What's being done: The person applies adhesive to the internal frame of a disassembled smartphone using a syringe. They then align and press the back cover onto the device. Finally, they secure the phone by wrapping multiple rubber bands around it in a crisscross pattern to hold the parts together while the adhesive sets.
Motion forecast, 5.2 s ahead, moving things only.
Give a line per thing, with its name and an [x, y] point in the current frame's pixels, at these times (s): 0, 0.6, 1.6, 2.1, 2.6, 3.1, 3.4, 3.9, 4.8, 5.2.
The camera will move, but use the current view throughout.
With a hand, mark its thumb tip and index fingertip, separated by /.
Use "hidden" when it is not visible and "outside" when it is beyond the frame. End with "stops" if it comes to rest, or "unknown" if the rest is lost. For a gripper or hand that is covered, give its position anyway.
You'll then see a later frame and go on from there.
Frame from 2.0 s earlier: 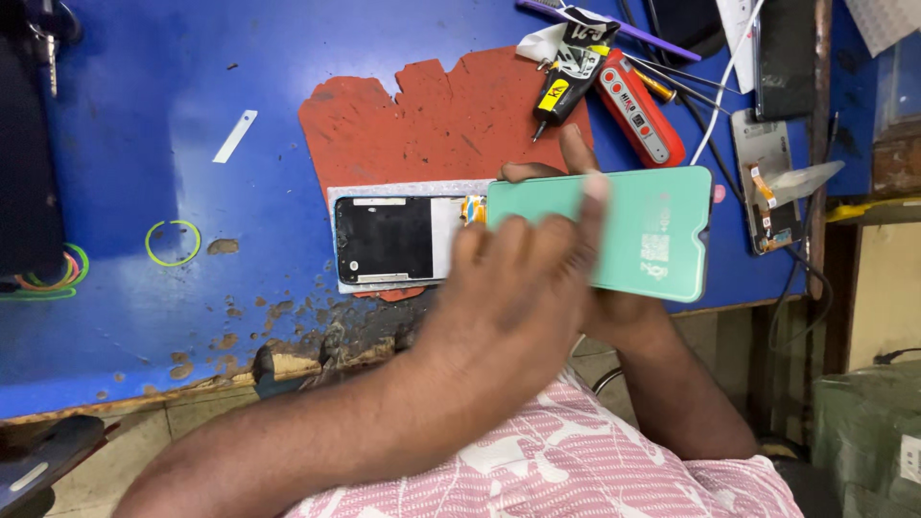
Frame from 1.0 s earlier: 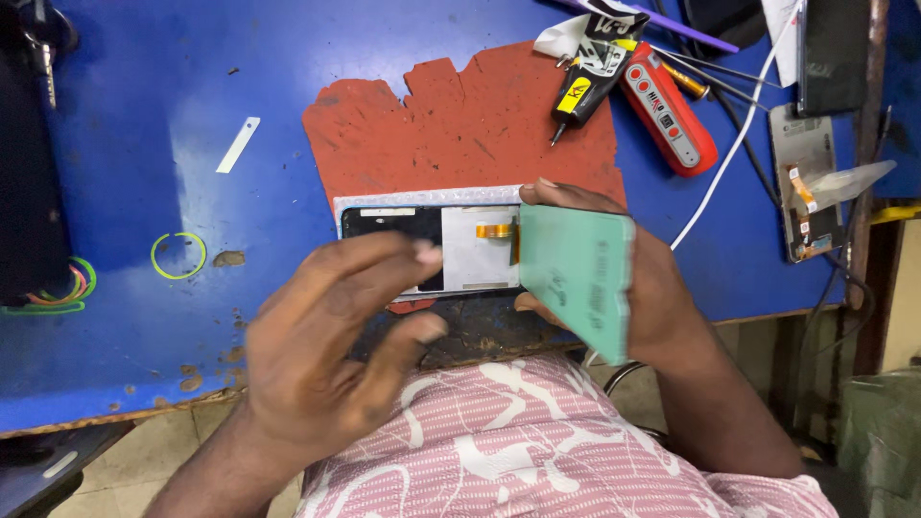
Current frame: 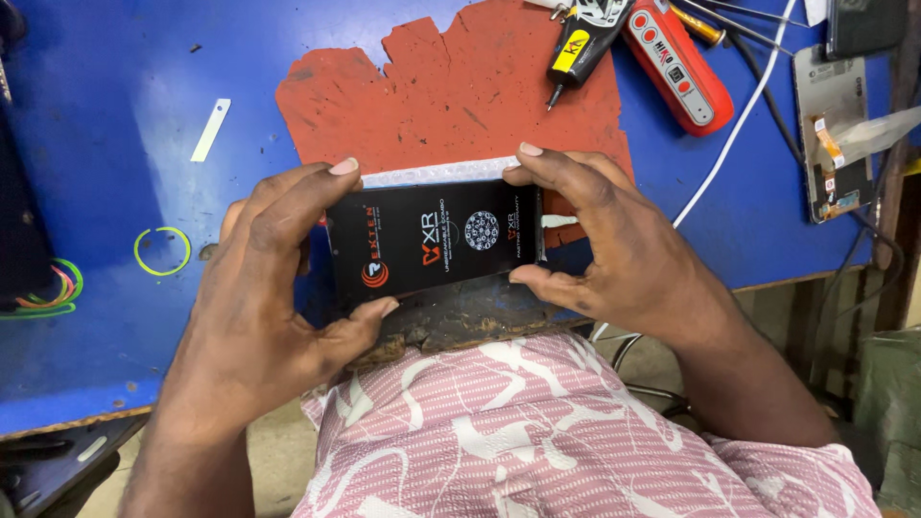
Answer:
blue smartphone: [436, 237] [433, 234] [410, 245] [416, 231] [419, 231] [402, 280] [368, 318] [301, 393] [328, 386] [390, 335]
replacement phone screen: [435, 240] [433, 234] [410, 245] [416, 231] [419, 231] [402, 280] [368, 318] [301, 393] [328, 386] [390, 335]
white charging cable: [717, 165] [717, 165] [717, 165] [717, 165] [717, 165] [717, 165] [717, 165] [573, 328] [541, 376] [550, 392]
left hand: [393, 310]/[340, 168] [387, 300]/[342, 172] [314, 263]/[320, 237] [405, 315]/[395, 256] [407, 316]/[396, 256] [396, 321]/[392, 268] [392, 317]/[377, 262] [389, 250]/[396, 197] [407, 236]/[419, 189] [380, 209]/[379, 139]
right hand: [513, 285]/[524, 151] [514, 283]/[525, 148] [511, 280]/[499, 244] [511, 277]/[499, 241] [503, 273]/[506, 234] [497, 278]/[484, 202] [490, 263]/[487, 222] [512, 267]/[513, 223] [499, 271]/[495, 217] [509, 254]/[512, 206]

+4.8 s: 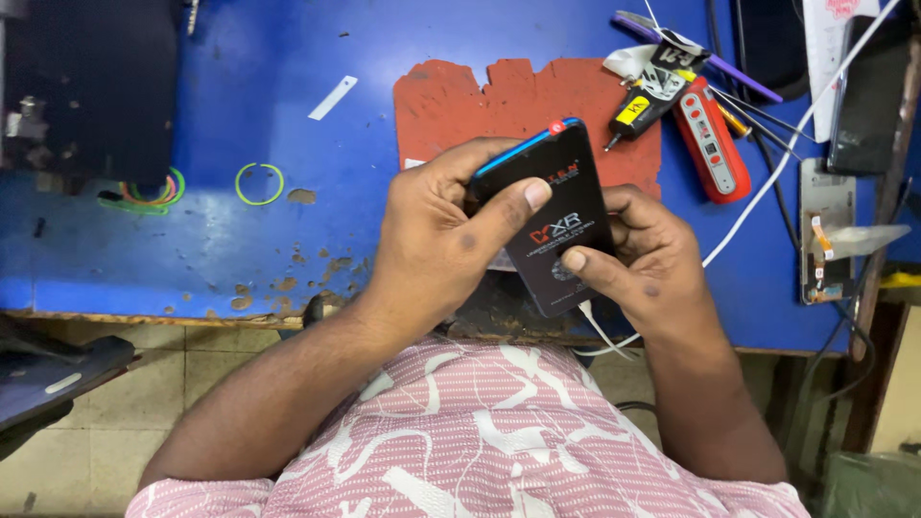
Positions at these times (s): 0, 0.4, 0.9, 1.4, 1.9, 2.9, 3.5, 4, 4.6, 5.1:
blue smartphone: [554, 220] [592, 203] [604, 204] [594, 247] [594, 247] [594, 247] [594, 247] [576, 208] [595, 217] [597, 170]
replacement phone screen: [554, 220] [592, 203] [604, 204] [594, 247] [594, 247] [594, 247] [594, 247] [576, 208] [595, 217] [597, 170]
black glue tube with yellow label: [651, 92] [651, 92] [651, 92] [669, 91] [632, 207] [636, 210] [679, 123] [654, 142] stops
white charging cable: [604, 337] [629, 332] [667, 330] [662, 341] [662, 341] [662, 341] [662, 341] [662, 341] [691, 321] [707, 322]
left hand: [536, 188]/[547, 159] [508, 170]/[520, 118] [464, 104]/[493, 74] [484, 107]/[466, 103] [583, 191]/[554, 178] [591, 198]/[562, 186] [503, 124]/[491, 92] [440, 173]/[439, 161] [543, 206]/[543, 134] [533, 174]/[533, 124]
right hand: [570, 254]/[575, 210] [581, 242]/[591, 204] [586, 237]/[587, 200] [671, 133]/[656, 102] [601, 215]/[626, 181] [599, 217]/[623, 188] [629, 143]/[660, 105] [571, 235]/[612, 156] [584, 247]/[601, 158] unknown

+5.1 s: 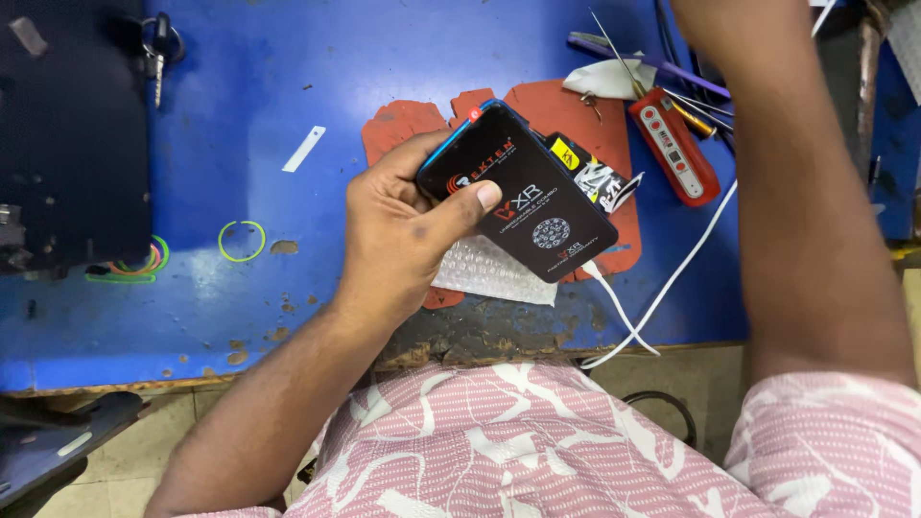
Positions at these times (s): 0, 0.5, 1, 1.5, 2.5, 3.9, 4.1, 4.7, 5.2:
blue smartphone: [518, 193] [498, 198] [516, 220] [495, 187] [547, 178] [558, 234] [567, 230] [582, 217] [598, 189]
replacement phone screen: [518, 193] [498, 198] [516, 220] [495, 187] [546, 185] hidden hidden [582, 221] [597, 193]
small white wiping cloth: hidden [546, 48] [512, 164] [586, 228] [641, 190] [562, 200] [570, 207] [629, 190] [576, 222]
white charging cable: [630, 328] [607, 322] [616, 328] [627, 313] [727, 270] [727, 136] [727, 142] [698, 62] [694, 23]
left hand: [487, 194]/[483, 146] [487, 204]/[483, 160] [494, 214]/[486, 170] [473, 193]/[465, 152] [465, 186]/[440, 153] [559, 253]/[574, 232] [568, 252]/[592, 216] [568, 213]/[571, 187] [566, 182]/[567, 147]

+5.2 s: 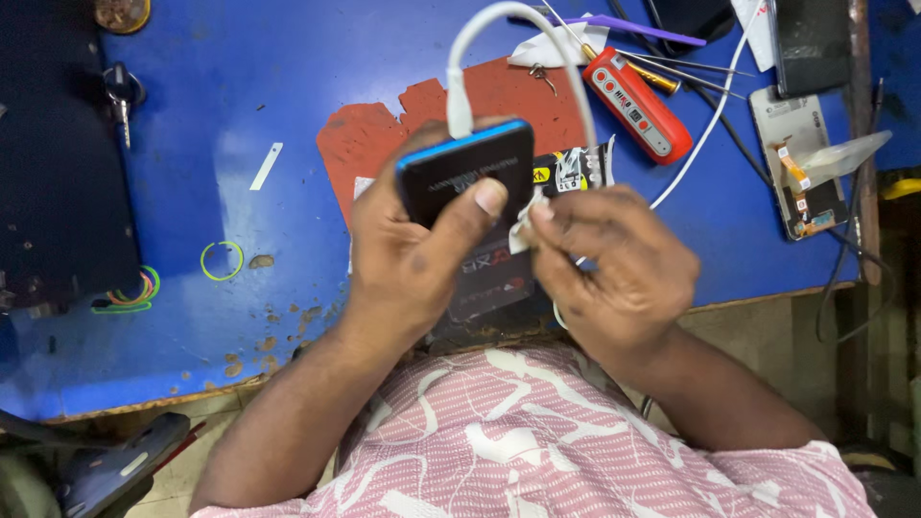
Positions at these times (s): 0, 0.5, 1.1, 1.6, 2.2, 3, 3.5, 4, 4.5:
blue smartphone: [478, 223] [450, 159] [459, 206] [497, 217] [419, 272] [389, 319] [370, 319] [405, 269] [435, 223]
replacement phone screen: [478, 227] [450, 159] [460, 210] [497, 217] [421, 278] [389, 319] [370, 319] [405, 269] [435, 223]
small white wiping cloth: [527, 223] [497, 288] [641, 196] stops
white charging cable: [540, 22] [529, 173] [620, 129] [659, 54] [591, 274] [546, 314] [551, 302] [534, 353] [548, 358]
left hand: [496, 190]/[496, 148] [443, 102]/[432, 66] [479, 174]/[477, 119] [481, 267]/[479, 209] [348, 266]/[348, 229] [367, 309]/[372, 287] [335, 319]/[328, 280] [200, 311]/[173, 306] [254, 305]/[242, 304]
right hand: [534, 221]/[542, 213] [499, 305]/[505, 294] [716, 142]/[728, 136] [546, 196]/[559, 184] [539, 338]/[547, 333] [419, 351]/[366, 278] [402, 357]/[368, 249] [434, 275]/[410, 240] [465, 239]/[452, 192]

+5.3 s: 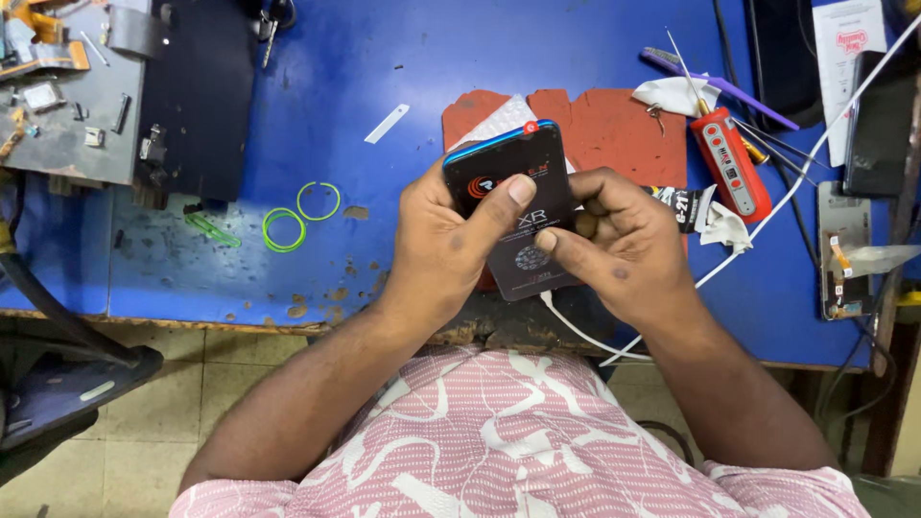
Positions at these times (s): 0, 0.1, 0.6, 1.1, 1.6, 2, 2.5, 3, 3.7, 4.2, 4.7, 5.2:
blue smartphone: [518, 213] [517, 209] [530, 230] [539, 226] [496, 111] [492, 110] [559, 160] [593, 199] [582, 199] [539, 150] [542, 170] [618, 209]
replacement phone screen: [518, 213] [517, 209] [530, 230] [539, 230] [496, 111] [492, 110] [559, 160] [593, 199] [582, 199] [539, 150] [542, 170] [618, 209]
white charging cable: [597, 342] [595, 343] [592, 362] [610, 361] [639, 303] [654, 300] [641, 326] [631, 332] [638, 341] [643, 319] [620, 328] [608, 352]
pink rubber band: hidden hidden [659, 196] [573, 220] [570, 168] [636, 222] [586, 176] [627, 202] [615, 197] [557, 142] [567, 167] [606, 211]
yellow-green rubber band: [283, 230] [283, 230] [283, 230] [283, 230] [283, 230] [283, 230] [283, 230] [283, 230] [283, 230] [283, 230] [283, 230] [241, 238]
left hand: [522, 189]/[525, 151] [519, 185]/[524, 158] [539, 207]/[549, 189] [552, 213]/[530, 198] [425, 19]/[463, 14] [384, 18]/[418, 25] [541, 133]/[536, 53] [610, 196]/[619, 134] [604, 179]/[596, 119] [531, 101]/[495, 42] [539, 130]/[512, 77] [305, 218]/[281, 211]
right hand: [548, 236]/[547, 202] [570, 212]/[566, 185] [692, 210]/[683, 209] [567, 292]/[563, 180] [703, 301]/[703, 329] [890, 375]/[822, 391] [670, 280]/[655, 181] [632, 241]/[642, 152] [673, 198]/[716, 156] [624, 270]/[628, 255] [638, 261]/[649, 217] [605, 240]/[618, 195]

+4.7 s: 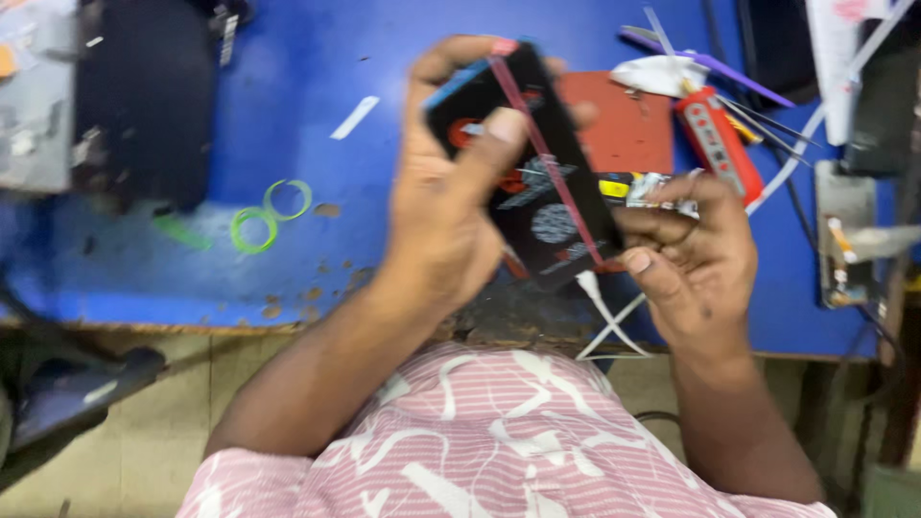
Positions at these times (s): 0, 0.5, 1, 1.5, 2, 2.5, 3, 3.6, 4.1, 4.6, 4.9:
blue smartphone: [527, 165] [611, 202] [606, 220] [567, 252] [572, 267] [572, 262] [586, 261] [763, 135] [659, 281] [580, 273] [611, 212]
replacement phone screen: [527, 165] [611, 202] [606, 220] [567, 252] [572, 267] [572, 262] [586, 261] [763, 139] hidden hidden hidden
white charging cable: [612, 324] [604, 348] [600, 355] [593, 360] [611, 374] [594, 374] [595, 362] [582, 317] [560, 349] [705, 254] [587, 360]
pink rubber band: [547, 161] [632, 194] [624, 205] [588, 245] [592, 257] [588, 252] [607, 262] [785, 148] [710, 192] [620, 245] [652, 189]
yellow-green rubber band: [253, 230] [268, 232] [345, 194] [504, 182] [529, 184] [543, 201] [574, 198] [666, 232] [655, 268] [564, 239] [580, 190]
left hand: [518, 125]/[490, 72] [294, 222]/[269, 216] [329, 204]/[319, 208] [489, 185]/[483, 172] [510, 197]/[514, 186] [533, 218]/[534, 203] [558, 214]/[561, 192] [551, 368]/[522, 358] [567, 208]/[551, 230] [562, 197]/[554, 213] [535, 212]/[536, 231]
right hand: [631, 255]/[641, 210] [598, 234]/[611, 187] [587, 239]/[590, 189] [550, 264]/[565, 206] [557, 275]/[553, 160] [552, 265]/[554, 170] [577, 233]/[579, 169] [831, 85]/[869, 43] [706, 304]/[729, 246] [544, 340]/[527, 328] [561, 250]/[539, 240]

